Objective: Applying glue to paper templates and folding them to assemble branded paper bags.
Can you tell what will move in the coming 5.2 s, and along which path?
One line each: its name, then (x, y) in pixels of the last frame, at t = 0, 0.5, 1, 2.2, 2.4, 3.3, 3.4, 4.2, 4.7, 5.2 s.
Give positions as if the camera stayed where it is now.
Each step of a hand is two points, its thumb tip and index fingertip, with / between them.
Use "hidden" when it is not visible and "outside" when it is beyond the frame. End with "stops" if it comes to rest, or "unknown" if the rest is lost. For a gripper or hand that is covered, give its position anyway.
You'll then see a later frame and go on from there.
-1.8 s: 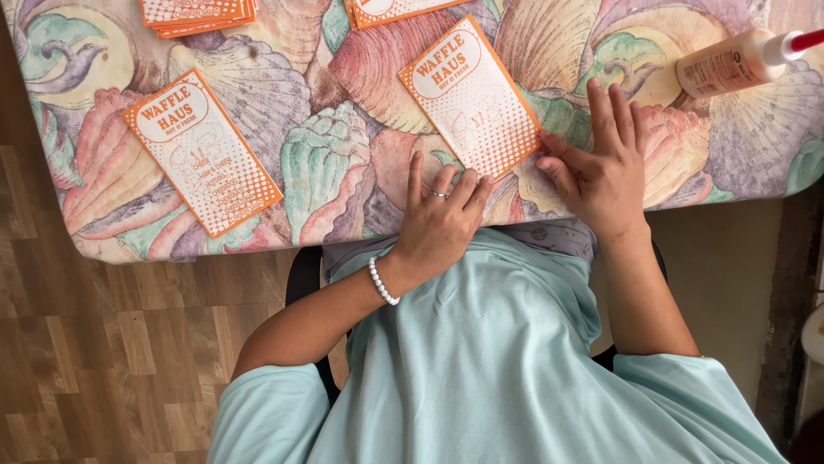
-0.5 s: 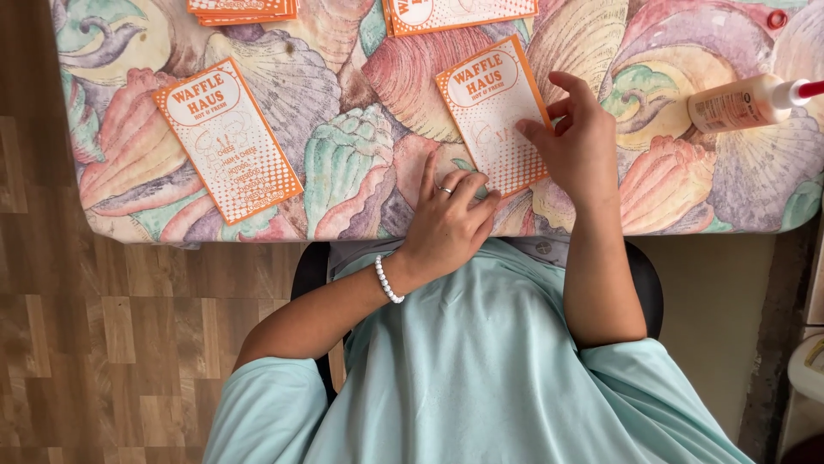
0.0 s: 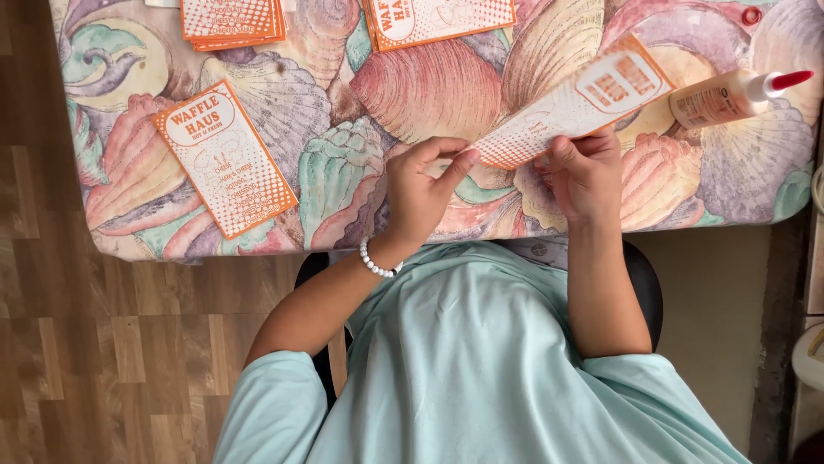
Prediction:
orange and white Waffle Haus paper bag: (570, 106) (494, 123) (491, 163) (509, 189) (512, 153) (497, 126) stops
left hand: (479, 156)/(470, 147) (452, 167)/(451, 168) (461, 185)/(466, 181) (463, 188)/(463, 184) (461, 166)/(463, 166) (451, 193)/(455, 168) (451, 195)/(455, 168) (454, 198)/(464, 169) stops
right hand: (551, 135)/(566, 126) (578, 153)/(582, 130) (522, 171)/(532, 150) (540, 178)/(545, 162) (568, 145)/(564, 150) (495, 185)/(494, 178) (490, 183)/(489, 174) (517, 176)/(519, 170) (520, 174)/(522, 171) (472, 202)/(474, 171)

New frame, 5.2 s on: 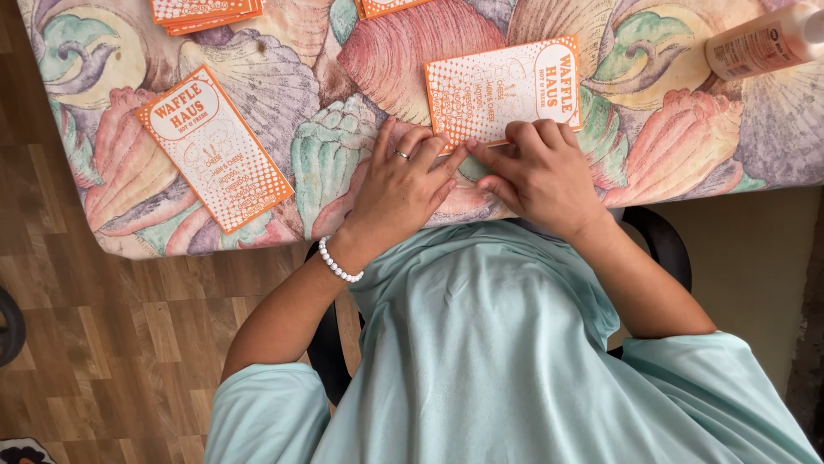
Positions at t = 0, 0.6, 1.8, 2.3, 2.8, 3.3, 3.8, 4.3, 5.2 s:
orange and white Waffle Haus paper bag: (503, 94) (503, 94) (495, 98) (501, 93) (561, 124) (525, 80) (479, 102) (524, 98) (524, 98)
orange and white Waffle Haus paper bag: (390, 5) (390, 5) (390, 5) (390, 5) (390, 5) (390, 5) (390, 5) outside outside
left hand: (457, 181)/(467, 148) (453, 181)/(465, 148) (461, 126)/(457, 63) (450, 157)/(450, 140) (459, 144)/(458, 139) (444, 129)/(442, 107) (431, 119)/(429, 120) (396, 8)/outside outside
right hand: (477, 180)/(479, 145) (565, 157)/(566, 129) (525, 101)/(519, 47) (567, 126)/(569, 117) (679, 96)/outside (559, 104)/(572, 65) (522, 123)/(515, 91) (577, 87)/(568, 46) outside

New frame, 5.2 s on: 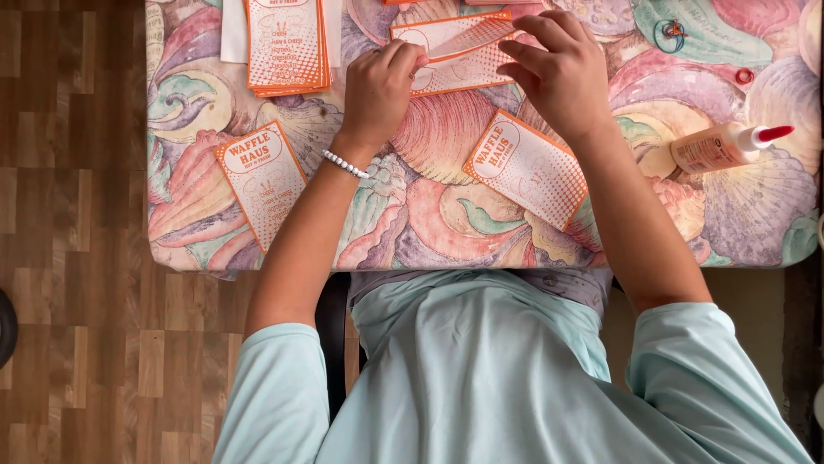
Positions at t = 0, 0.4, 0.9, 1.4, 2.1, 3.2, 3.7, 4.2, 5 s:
orange and white Waffle Haus paper bag: (530, 168) (530, 168) (530, 168) (530, 168) (530, 168) (526, 173) (526, 179) (503, 115) (460, 49)
orange and white Waffle Haus paper bag: (466, 49) (460, 86) (481, 80) (453, 20) (457, 55) (459, 51) (459, 51) (459, 51) hidden
left hand: (423, 58)/(419, 66) (418, 51)/(425, 62) (453, 66)/(446, 67) (408, 31)/(405, 29) (430, 114)/(414, 47) (417, 107)/(420, 5) (470, 139)/(463, 88) (469, 124)/(461, 109) (404, 42)/(377, 16)
right hand: (496, 62)/(504, 47) (486, 55)/(499, 47) (515, 50)/(523, 58) (505, 15)/(502, 21) (484, 90)/(494, 42) (559, 179)/(578, 167) (564, 175)/(570, 168) (569, 120)/(575, 89) (514, 37)/(539, 10)

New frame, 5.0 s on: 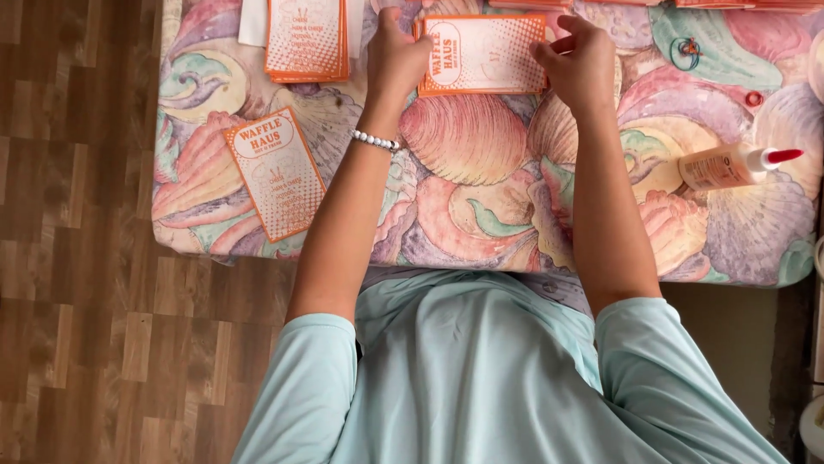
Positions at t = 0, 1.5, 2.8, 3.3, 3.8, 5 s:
orange and white Waffle Haus paper bag: (483, 53) (499, 58) stops
Waffle Haus paper bag template: (278, 174) (278, 174) (403, 209) (551, 202) (598, 156) (598, 156)
glue bottle with red tip: (725, 166) (725, 166) (725, 166) (725, 166) (725, 166) (585, 180)
left hand: (427, 41)/(401, 13) (375, 159)/(354, 106) (354, 252)/(338, 250) (484, 185)/(465, 184) (491, 205)/(484, 156) (496, 232)/(501, 223)
right hand: (536, 45)/(562, 20) (554, 78)/(576, 25) (533, 196)/(551, 134) (565, 198)/(583, 139) (605, 126)/(623, 85) (558, 181)/(579, 171)

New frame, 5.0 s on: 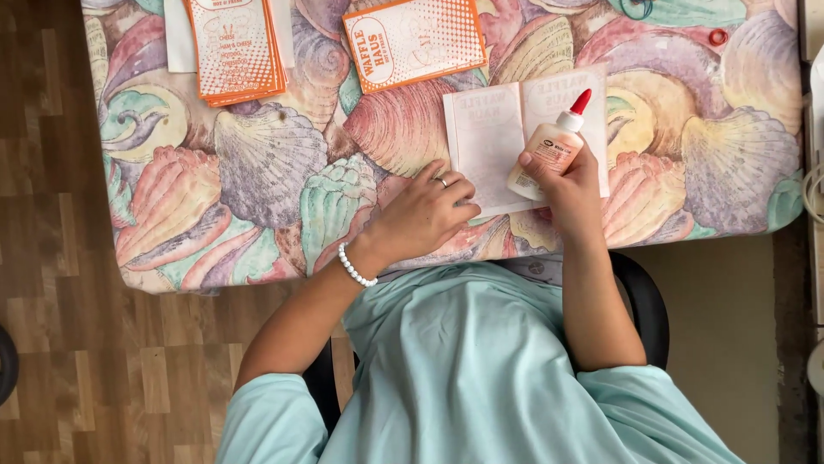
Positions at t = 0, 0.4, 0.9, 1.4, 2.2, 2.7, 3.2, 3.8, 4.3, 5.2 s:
glue bottle with red tip: (547, 157) (540, 164) (546, 205) (530, 194) (523, 203) (583, 217) (757, 252) (534, 203) (528, 205) (693, 258)
right hand: (519, 162)/(541, 148) (518, 182)/(548, 152) (536, 217)/(573, 185) (527, 196)/(554, 176) (522, 200)/(552, 185) (558, 202)/(578, 187) (770, 299)/(682, 248) (513, 209)/(561, 185) (513, 210)/(558, 190) (707, 252)/(699, 248)

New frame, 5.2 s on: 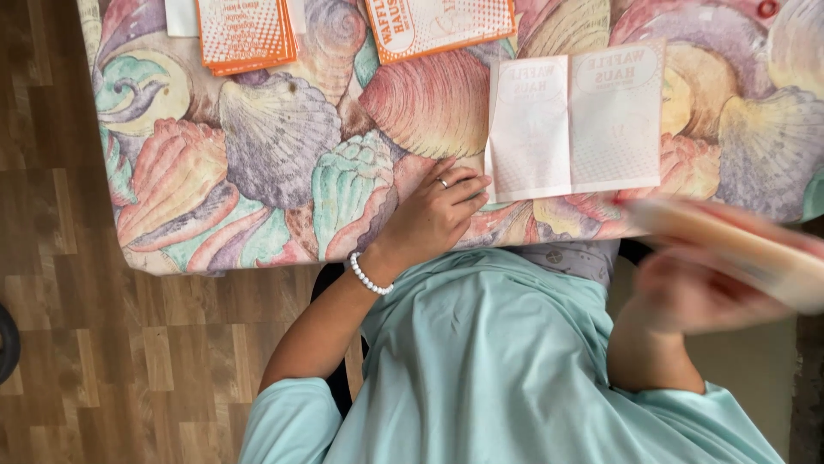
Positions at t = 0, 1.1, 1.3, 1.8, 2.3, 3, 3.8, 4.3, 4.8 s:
glue bottle with red tip: (734, 247) (554, 190) (557, 191) (556, 193) (580, 189) (632, 180) (705, 178) (735, 177) (793, 178)
right hand: (750, 242)/(741, 237) (537, 197)/(590, 174) (540, 197)/(593, 175) (540, 198)/(592, 178) (563, 191)/(618, 175) (612, 179)/(667, 171) (685, 168)/(739, 173) (718, 166)/(773, 172) (802, 169)/(799, 170)

